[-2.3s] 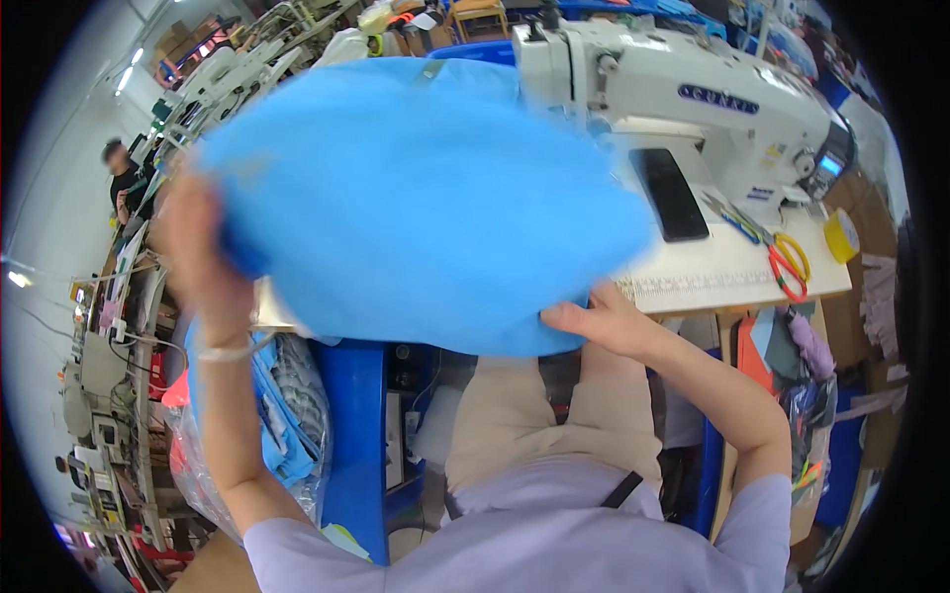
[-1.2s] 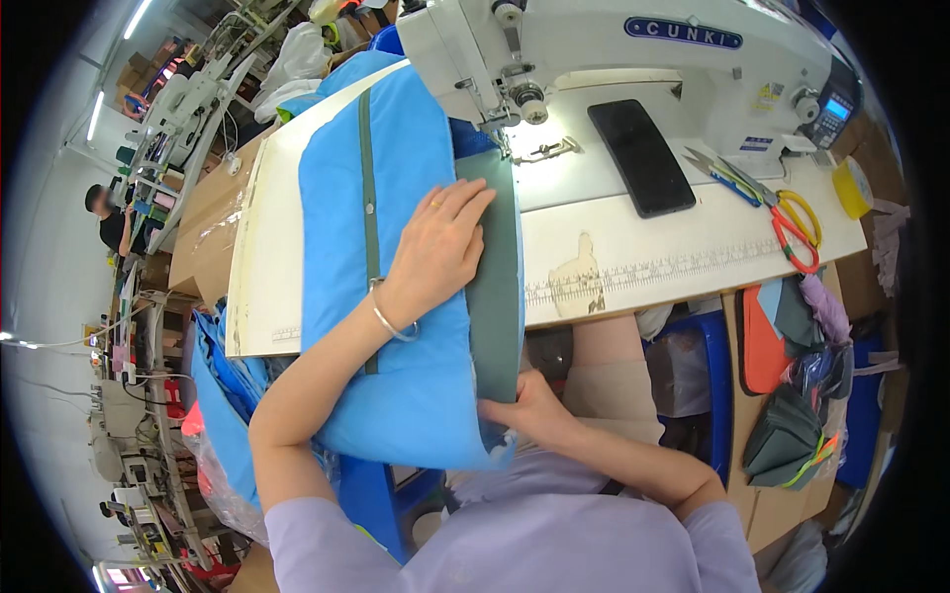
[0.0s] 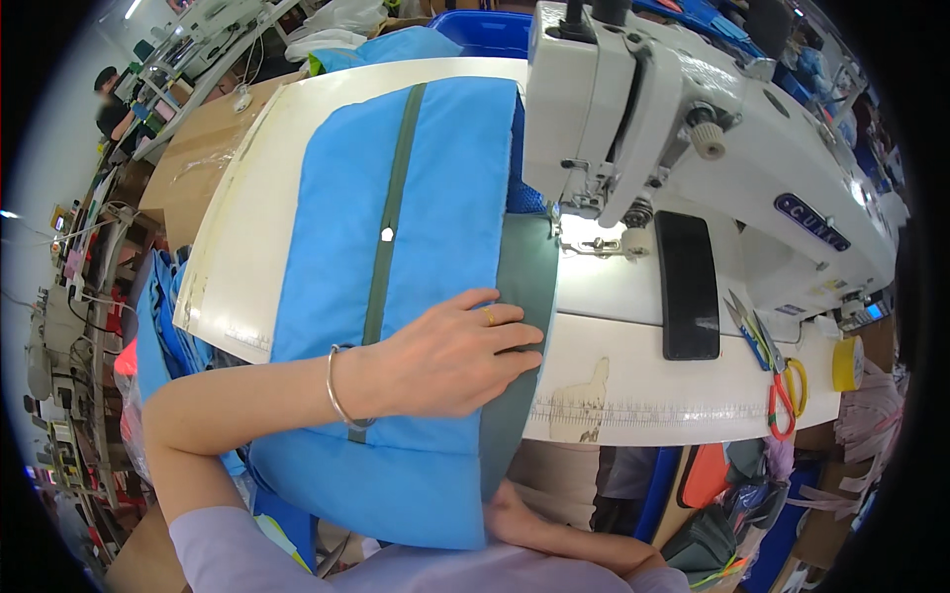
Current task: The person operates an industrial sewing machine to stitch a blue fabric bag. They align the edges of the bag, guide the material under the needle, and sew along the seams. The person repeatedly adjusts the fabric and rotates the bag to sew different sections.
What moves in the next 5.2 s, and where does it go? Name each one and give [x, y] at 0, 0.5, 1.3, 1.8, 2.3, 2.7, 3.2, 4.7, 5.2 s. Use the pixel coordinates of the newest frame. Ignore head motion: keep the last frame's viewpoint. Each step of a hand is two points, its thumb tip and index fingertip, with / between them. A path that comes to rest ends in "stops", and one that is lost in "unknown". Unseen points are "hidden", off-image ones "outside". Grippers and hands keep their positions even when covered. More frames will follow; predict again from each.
blue fabric bag with green zipper: [408, 304] [413, 272] [369, 277] [357, 337] [398, 319] [408, 306] [408, 336] [418, 304] [419, 283]
left hand: [503, 378]/[533, 358] [523, 296]/[545, 283] [230, 137]/[242, 158] [201, 400]/[214, 381] [436, 378]/[471, 369] [462, 358]/[500, 323] [492, 372]/[536, 337] [505, 350]/[540, 310] [502, 295]/[542, 278]
right hand: [453, 495]/[441, 492] [471, 449]/[454, 425] [498, 433]/[474, 406] [418, 496]/[398, 479] [449, 478]/[448, 457] [426, 457]/[434, 416] [422, 510]/[410, 484] [437, 486]/[434, 471] [446, 465]/[440, 455]

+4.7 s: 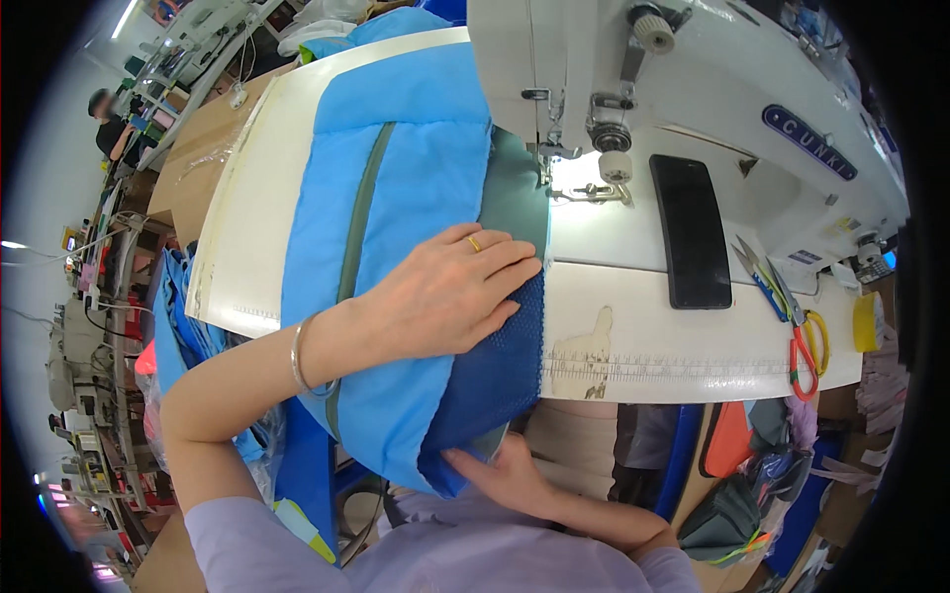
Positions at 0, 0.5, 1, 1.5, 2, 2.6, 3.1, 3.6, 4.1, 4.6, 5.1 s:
blue fabric bag with green zipper: [413, 267] [412, 246] [412, 268] [400, 283] [396, 293] [408, 285] [410, 276] [406, 279] [402, 264] [409, 257] [414, 251]
left hand: [503, 308]/[536, 263] [497, 252]/[536, 231] [431, 415]/[405, 407] [440, 302]/[525, 263] [418, 384]/[446, 358] [440, 391]/[478, 376] [457, 399]/[483, 387] [512, 285]/[526, 250] [502, 288]/[525, 242] [497, 302]/[534, 254] [428, 329]/[459, 291]
right hand: [443, 455]/[441, 440] [450, 432]/[444, 422] [446, 455]/[459, 461] [438, 464]/[463, 469] [531, 435]/[520, 424] [495, 439]/[486, 428] [516, 405]/[507, 382] [518, 412]/[508, 385] [517, 417]/[505, 391] [520, 398]/[510, 374] [516, 391]/[513, 364]

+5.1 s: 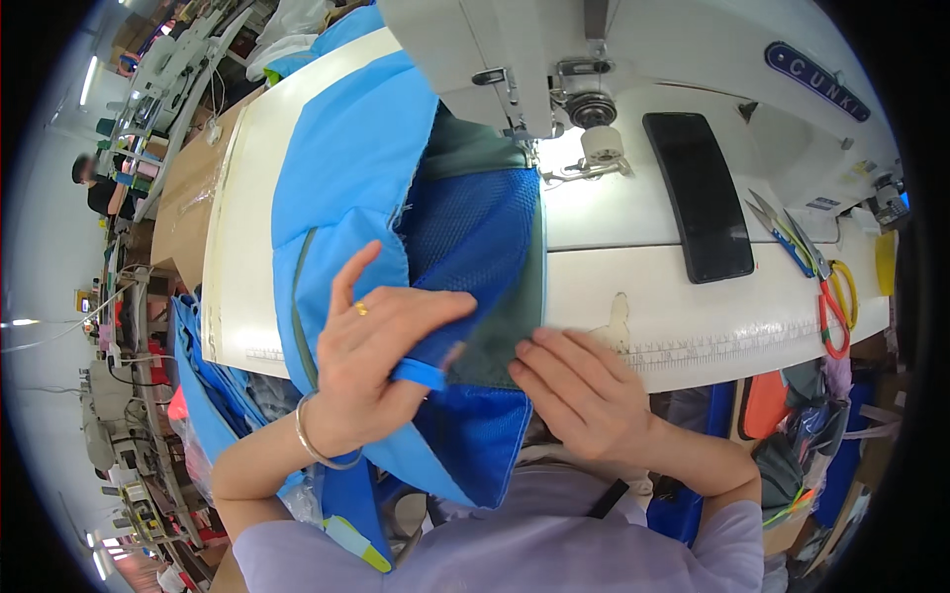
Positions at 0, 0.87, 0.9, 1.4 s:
blue fabric bag with green zipper: [404, 267] [407, 256] [407, 254] [410, 224]
left hand: [431, 347]/[455, 304] [503, 385]/[551, 316] [504, 378]/[551, 309] [516, 263]/[551, 217]
right hand: [536, 393]/[528, 366] [553, 406]/[548, 382] [553, 400]/[548, 376] [562, 318]/[547, 282]

